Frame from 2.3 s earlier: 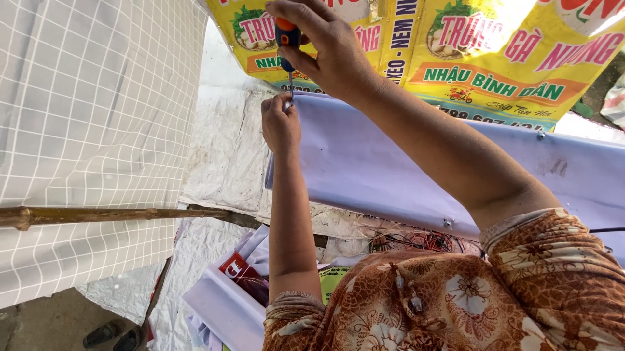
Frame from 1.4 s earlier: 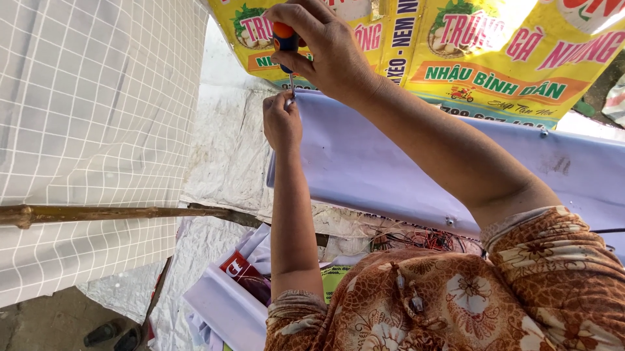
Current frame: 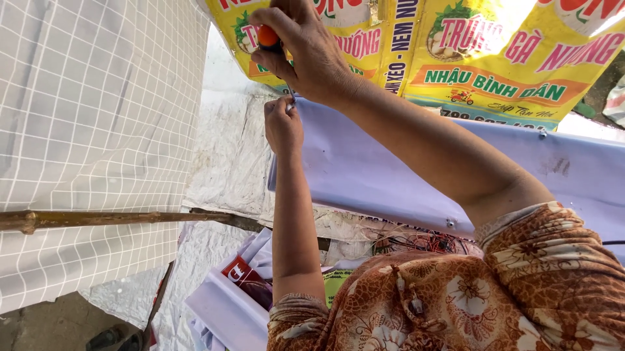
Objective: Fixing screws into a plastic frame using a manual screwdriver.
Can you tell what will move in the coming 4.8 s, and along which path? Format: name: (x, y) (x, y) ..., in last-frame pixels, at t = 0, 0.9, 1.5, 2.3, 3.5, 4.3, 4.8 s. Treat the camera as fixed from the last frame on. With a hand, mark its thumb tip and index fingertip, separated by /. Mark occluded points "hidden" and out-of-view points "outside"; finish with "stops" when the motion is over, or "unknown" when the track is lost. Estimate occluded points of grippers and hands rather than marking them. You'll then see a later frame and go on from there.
right hand: (255, 53)/(257, 22) (264, 39)/(251, 5) (253, 52)/(249, 19) (256, 56)/(273, 20) (273, 55)/(254, 29) (278, 54)/(260, 26) (277, 57)/(263, 30)

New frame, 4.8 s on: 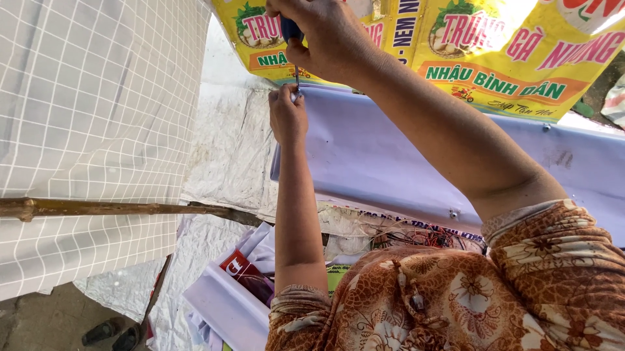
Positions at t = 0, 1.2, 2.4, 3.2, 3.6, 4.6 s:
blue and orange screwdriver: (293, 45) (289, 56) (290, 50) (279, 41) (290, 39) (293, 8)
right hand: (288, 41)/(277, 11) (291, 57)/(273, 36) (291, 48)/(276, 23) (274, 33)/(258, 10) (266, 23)/outside outside

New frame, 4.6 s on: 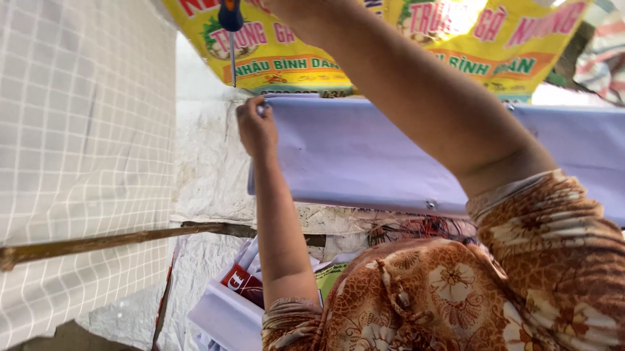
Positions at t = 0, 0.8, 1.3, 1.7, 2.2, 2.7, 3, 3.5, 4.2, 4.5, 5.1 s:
blue and orange screwdriver: (231, 27) (421, 44) (566, 56) (558, 48) (561, 49) (557, 48) (555, 51) (546, 47) (546, 47) (522, 46) (528, 39)
small metal screw: (262, 108) (226, 89) stops
small metal screw: (511, 107) (511, 107) (486, 101) (496, 94) (494, 95) (494, 94) (494, 94) (496, 93) (482, 95) stops
left hand: (270, 111)/(262, 100) (429, 114)/(434, 90) (453, 118)/(453, 112) (455, 116)/(458, 109) (453, 116)/(457, 111) (452, 114)/(458, 110) (454, 114)/(459, 111) (449, 112)/(458, 111) (452, 113)/(457, 108) (451, 114)/(452, 111) (451, 113)/(452, 109)

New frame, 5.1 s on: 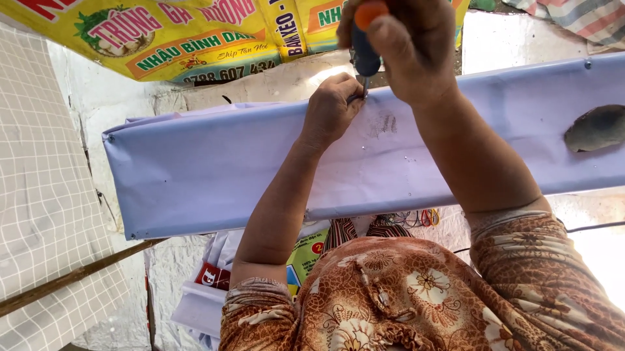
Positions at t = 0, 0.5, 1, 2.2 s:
blue and orange screwdriver: (366, 54) (386, 71) (430, 74) (442, 191)
left hand: (362, 101)/(360, 98) (361, 101)/(359, 98) (360, 96)/(357, 97) (358, 191)/(355, 186)
right hand: (377, 28)/outside (376, 46)/(377, 20) (538, 32)/(518, 42) (524, 183)/(489, 182)

